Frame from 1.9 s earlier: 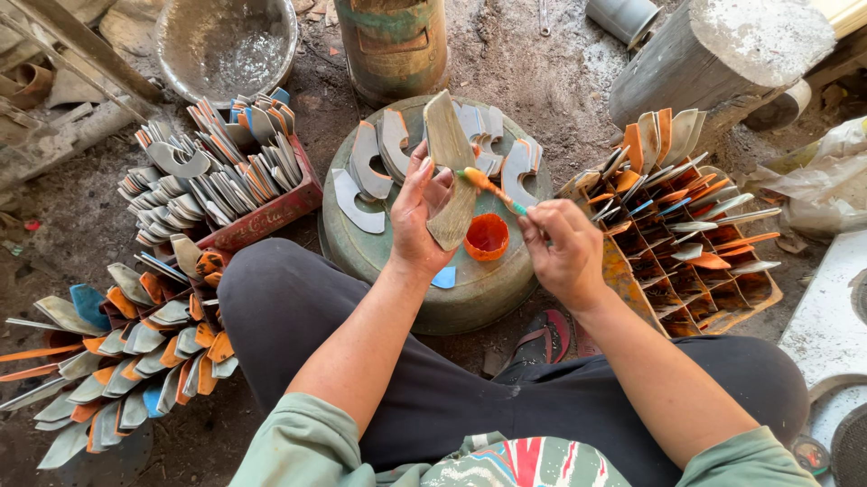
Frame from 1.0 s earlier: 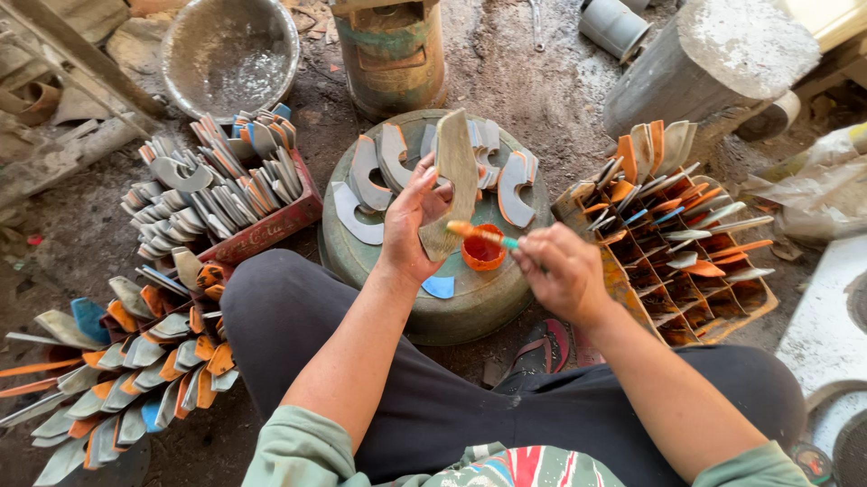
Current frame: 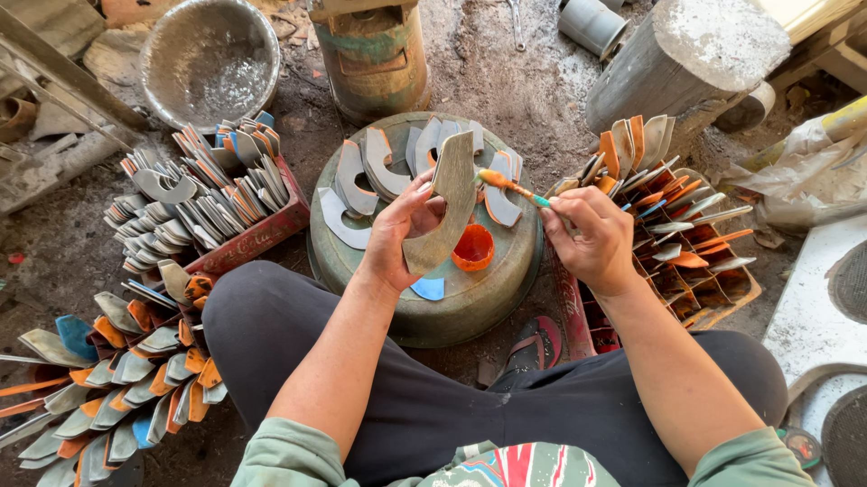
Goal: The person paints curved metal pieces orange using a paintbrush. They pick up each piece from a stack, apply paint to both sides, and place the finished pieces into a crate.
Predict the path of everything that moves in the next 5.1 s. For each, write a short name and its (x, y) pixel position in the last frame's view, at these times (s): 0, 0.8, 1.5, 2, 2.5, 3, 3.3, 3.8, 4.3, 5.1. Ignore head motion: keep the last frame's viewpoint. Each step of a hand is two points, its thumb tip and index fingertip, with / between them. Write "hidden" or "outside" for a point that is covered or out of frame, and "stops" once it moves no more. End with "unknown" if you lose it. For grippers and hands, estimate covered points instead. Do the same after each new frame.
stack of curved gray pieces: (457, 200) (461, 209) (447, 189) (439, 202) (442, 200) (431, 194) (436, 193) stops
orange-stained green toothbrush: (527, 193) (574, 142) (520, 204) (525, 187) (522, 191) (510, 197) (494, 200) (497, 191) (509, 189) (515, 189)
left hand: (424, 187)/(450, 164) (439, 196)/(462, 169) (434, 193)/(399, 168) (390, 190)/(450, 168) (420, 210)/(456, 174) (411, 197)/(435, 173) (421, 194)/(440, 174) (423, 196)/(436, 165) (422, 201)/(443, 176) (432, 215)/(456, 171)
right hand: (544, 212)/(555, 209) (565, 173)/(578, 169) (500, 225)/(511, 234) (515, 232)/(518, 241) (516, 229)/(515, 237) (542, 204)/(504, 226) (501, 222)/(491, 235) (508, 221)/(497, 233) (512, 218)/(505, 230) (511, 221)/(506, 233)

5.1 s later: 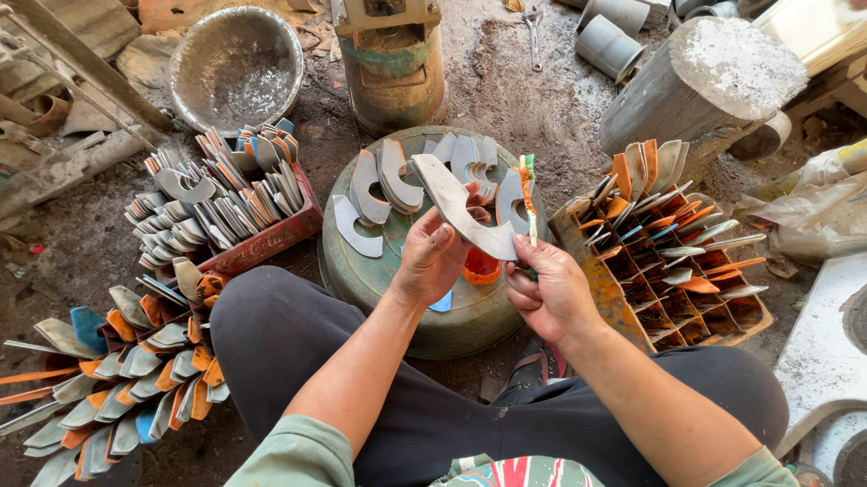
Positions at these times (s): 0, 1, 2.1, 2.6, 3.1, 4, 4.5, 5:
stack of curved gray pieces: (455, 208) (403, 198) (426, 194) (429, 195) (428, 194) (425, 186) (409, 174) (414, 175)
orange-stained green toothbrush: (530, 207) (499, 263) (516, 269) (507, 269) (520, 266) (514, 266) (515, 263) (517, 255)
left hand: (448, 229)/(472, 187) (375, 192)/(429, 179) (397, 187)/(453, 173) (400, 187)/(448, 169) (400, 188)/(448, 172) (404, 190)/(440, 167) (401, 190)/(422, 156) (404, 190)/(427, 161)
right hand: (524, 238)/(518, 249) (511, 262)/(511, 260) (528, 278)/(541, 273) (528, 271)/(536, 272) (542, 262)/(538, 280) (533, 274)/(536, 282) (530, 275)/(534, 282) (528, 269)/(535, 271)

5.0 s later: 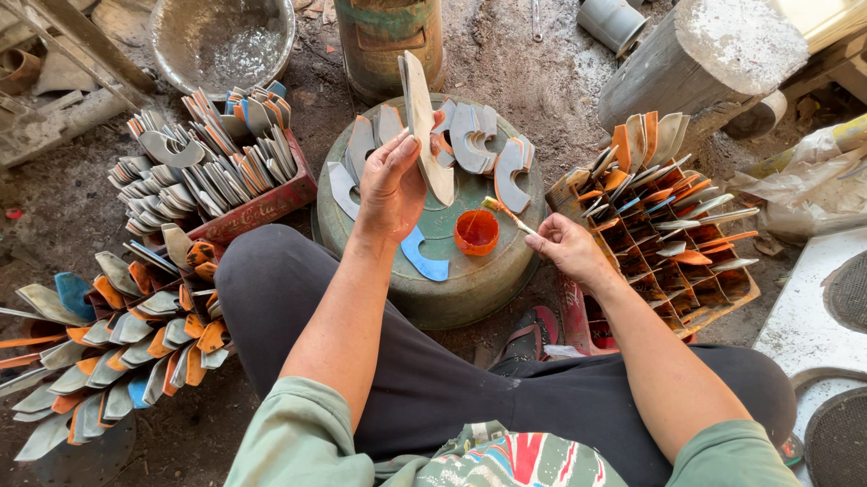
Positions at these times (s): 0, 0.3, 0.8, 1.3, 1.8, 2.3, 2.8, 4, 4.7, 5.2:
stack of curved gray pieces: (423, 129) (424, 130) (428, 130) (421, 140) (414, 142) (410, 142) (413, 144) (465, 182) (476, 193) (473, 193)
orange-stained green toothbrush: (519, 222) (514, 230) (511, 231) (514, 223) (515, 225) (510, 226) (521, 219) (523, 194) (539, 168) (529, 176)
left hand: (413, 142)/(436, 115) (414, 144)/(435, 117) (420, 142)/(439, 120) (400, 136)/(443, 126) (388, 132)/(443, 126) (383, 131)/(440, 125) (386, 133)/(443, 128) (444, 167)/(484, 170) (457, 182)/(494, 174) (454, 179)/(491, 170)
right hand: (530, 237)/(537, 239) (533, 235)/(531, 245) (528, 241)/(531, 247) (527, 236)/(528, 239) (533, 229)/(526, 238) (530, 228)/(530, 242) (537, 233)/(535, 242) (541, 218)/(538, 208) (545, 191)/(557, 188) (540, 197)/(550, 192)

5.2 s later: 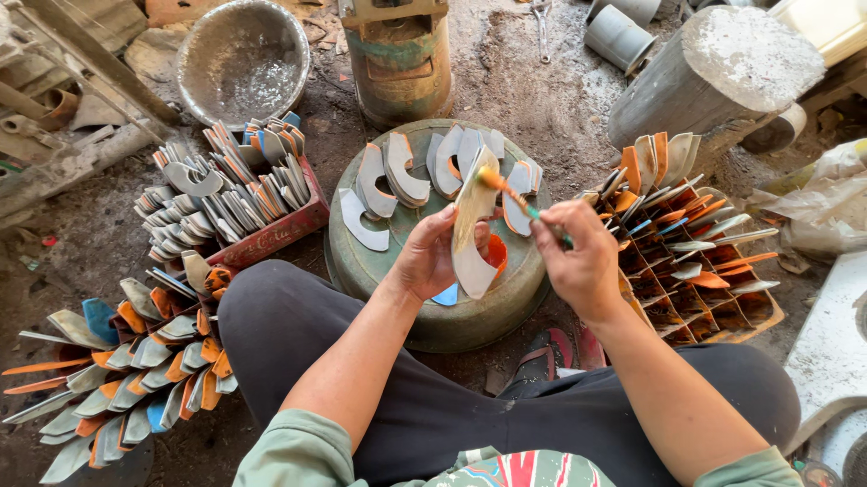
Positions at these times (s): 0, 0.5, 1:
orange-stained green toothbrush: (523, 203) (547, 191) (532, 219)
left hand: (449, 208)/(486, 198) (457, 218)/(504, 217) (446, 203)/(484, 202)
right hand: (535, 224)/(544, 218) (551, 210)/(566, 206) (547, 240)/(555, 234)

